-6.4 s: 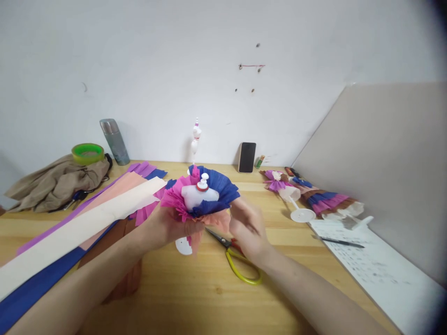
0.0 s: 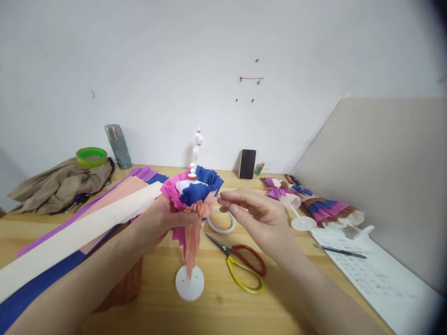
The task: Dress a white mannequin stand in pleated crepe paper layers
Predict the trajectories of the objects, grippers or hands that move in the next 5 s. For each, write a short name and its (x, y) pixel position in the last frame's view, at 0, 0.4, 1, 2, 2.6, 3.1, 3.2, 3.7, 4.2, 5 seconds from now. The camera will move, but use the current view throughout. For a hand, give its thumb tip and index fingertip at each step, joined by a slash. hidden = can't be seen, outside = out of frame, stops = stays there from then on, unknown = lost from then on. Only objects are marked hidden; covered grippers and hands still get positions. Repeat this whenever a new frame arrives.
white mannequin stand dressed in pink, peach and blue crepe paper: (191, 207) (187, 208) (178, 240) (188, 249) (188, 253) (189, 255) (189, 256) (190, 256) (190, 257) (191, 260)
scissors with red and yellow handles: (235, 257) (234, 257) (239, 238) (245, 232) (245, 239) (243, 242) (243, 242) (243, 242) (245, 242) (248, 243)
left hand: (209, 214)/(208, 204) (200, 211)/(200, 203) (195, 241)/(194, 237) (207, 250)/(203, 246) (206, 257)/(203, 251) (207, 261)/(198, 257) (208, 262)/(198, 257) (208, 263)/(202, 257) (209, 265)/(207, 256) (211, 267)/(216, 248)
right hand: (228, 205)/(219, 198) (242, 247)/(245, 252) (239, 254)/(231, 233) (237, 257)/(230, 232) (236, 267)/(228, 238) (237, 269)/(232, 241) (237, 269)/(232, 242) (236, 266)/(238, 246) (239, 267)/(239, 246) (239, 255)/(240, 247)

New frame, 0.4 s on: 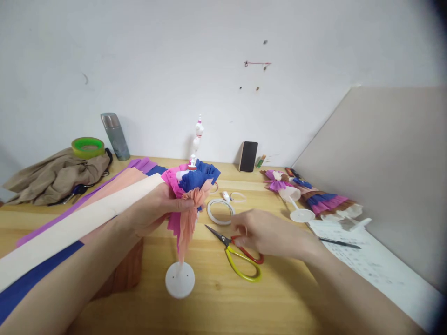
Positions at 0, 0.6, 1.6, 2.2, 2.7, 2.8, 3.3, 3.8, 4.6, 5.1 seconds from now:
white mannequin stand dressed in pink, peach and blue crepe paper: (187, 200) (178, 232) (188, 241) (188, 245) (189, 247) (189, 247) (190, 248) (190, 249) (191, 252) (192, 256)
scissors with red and yellow handles: (233, 248) (238, 230) (246, 224) (245, 231) (243, 234) (243, 234) (244, 234) (246, 234) (248, 235) (249, 237)
left hand: (202, 203)/(201, 195) (195, 233)/(194, 229) (207, 242)/(203, 237) (207, 249)/(203, 242) (207, 253)/(198, 248) (208, 253)/(198, 248) (209, 255)/(202, 248) (209, 257)/(207, 247) (212, 258)/(216, 240) (209, 265)/(209, 253)
right hand: (241, 239)/(245, 243) (238, 245)/(231, 225) (237, 248)/(231, 224) (236, 258)/(229, 230) (237, 260)/(232, 233) (237, 260)/(232, 233) (236, 257)/(238, 237) (240, 258)/(239, 238) (239, 246)/(240, 238) (245, 244)/(241, 241)

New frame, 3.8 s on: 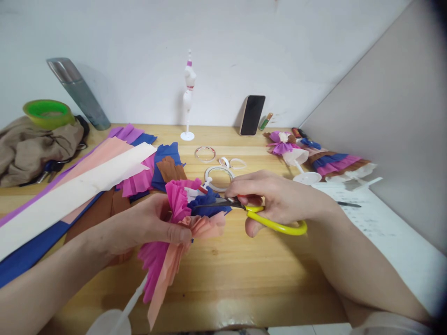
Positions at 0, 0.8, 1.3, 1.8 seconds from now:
left hand: (200, 241)/(199, 225) (203, 242)/(210, 216) (200, 249)/(202, 230) unknown
right hand: (238, 238)/(237, 211) (237, 221)/(238, 211) (244, 217)/(239, 213) (240, 226)/(232, 210)

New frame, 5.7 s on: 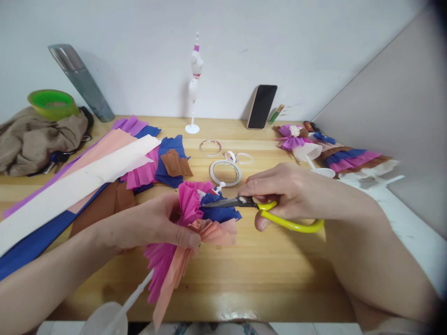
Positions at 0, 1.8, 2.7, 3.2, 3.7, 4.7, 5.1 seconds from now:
white mannequin stand dressed in pink, peach and blue crepe paper: (186, 232) (197, 177) (190, 180) (196, 175) (175, 183) (183, 183) (181, 186)
scissors with red and yellow handles: (256, 205) (230, 201) stops
left hand: (207, 248)/(201, 224) (211, 203)/(199, 195) (214, 208)/(196, 202) (210, 201)/(203, 190) unknown
right hand: (246, 217)/(239, 210) (269, 167)/(262, 161) (243, 170)/(238, 199) (287, 153)/(268, 141) (224, 195)/(206, 164) (204, 167)/(215, 197) (201, 159)/(207, 183)

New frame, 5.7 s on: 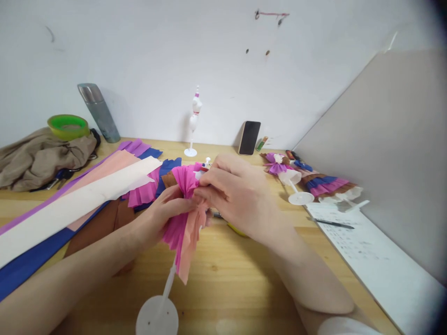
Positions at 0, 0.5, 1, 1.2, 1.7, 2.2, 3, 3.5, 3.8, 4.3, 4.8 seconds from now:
white mannequin stand dressed in pink, peach and blue crepe paper: (189, 203) (183, 198) (179, 191) (179, 191) (176, 187) (174, 189) (157, 171) (168, 183) (171, 184) (185, 203) (188, 207)
small blue crepe paper scrap: hidden (205, 211) (205, 211) (205, 211) (205, 211) (205, 211) (205, 211) (201, 211) (224, 174) (229, 176) (226, 177)
left hand: (203, 201)/(205, 205) (191, 193)/(197, 199) (186, 186)/(189, 191) (186, 185)/(184, 187) (182, 180)/(184, 184) (180, 179)/(186, 185) (155, 156)/(166, 161) (171, 168)/(179, 173) (176, 170)/(184, 176) (191, 192)/(196, 196) (195, 196)/(199, 201)
right hand: (203, 180)/(204, 194) (207, 185)/(210, 194) (185, 195)/(198, 206) (180, 194)/(194, 202) (178, 190)/(189, 194) (178, 193)/(189, 201) (207, 207)/(205, 211) (208, 209)/(205, 212) (231, 175)/(228, 176) (236, 174)/(230, 174) (225, 176)/(231, 180)

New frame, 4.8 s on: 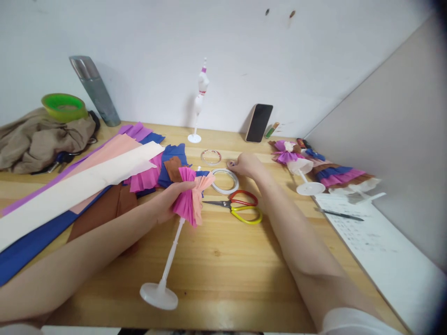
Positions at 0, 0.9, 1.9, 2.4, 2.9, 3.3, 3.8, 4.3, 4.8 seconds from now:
white mannequin stand dressed in pink, peach and blue crepe paper: (191, 194) (193, 187) (186, 201) (193, 202) (190, 189) (190, 191) (198, 199) stops
small blue crepe paper scrap: (231, 164) (269, 175) hidden hidden hidden hidden hidden hidden hidden
curled white tape backing strips: (231, 163) (287, 197) hidden hidden hidden hidden hidden hidden hidden
left hand: (198, 182)/(202, 187) (200, 184)/(206, 187) (193, 187)/(203, 192) (189, 190)/(203, 200) (182, 180)/(192, 180) (186, 180)/(189, 186) (187, 186)/(193, 190) (157, 172)/(156, 179) (163, 154)/(167, 159)
right hand: (230, 163)/(236, 167) (264, 167)/(272, 174) unknown

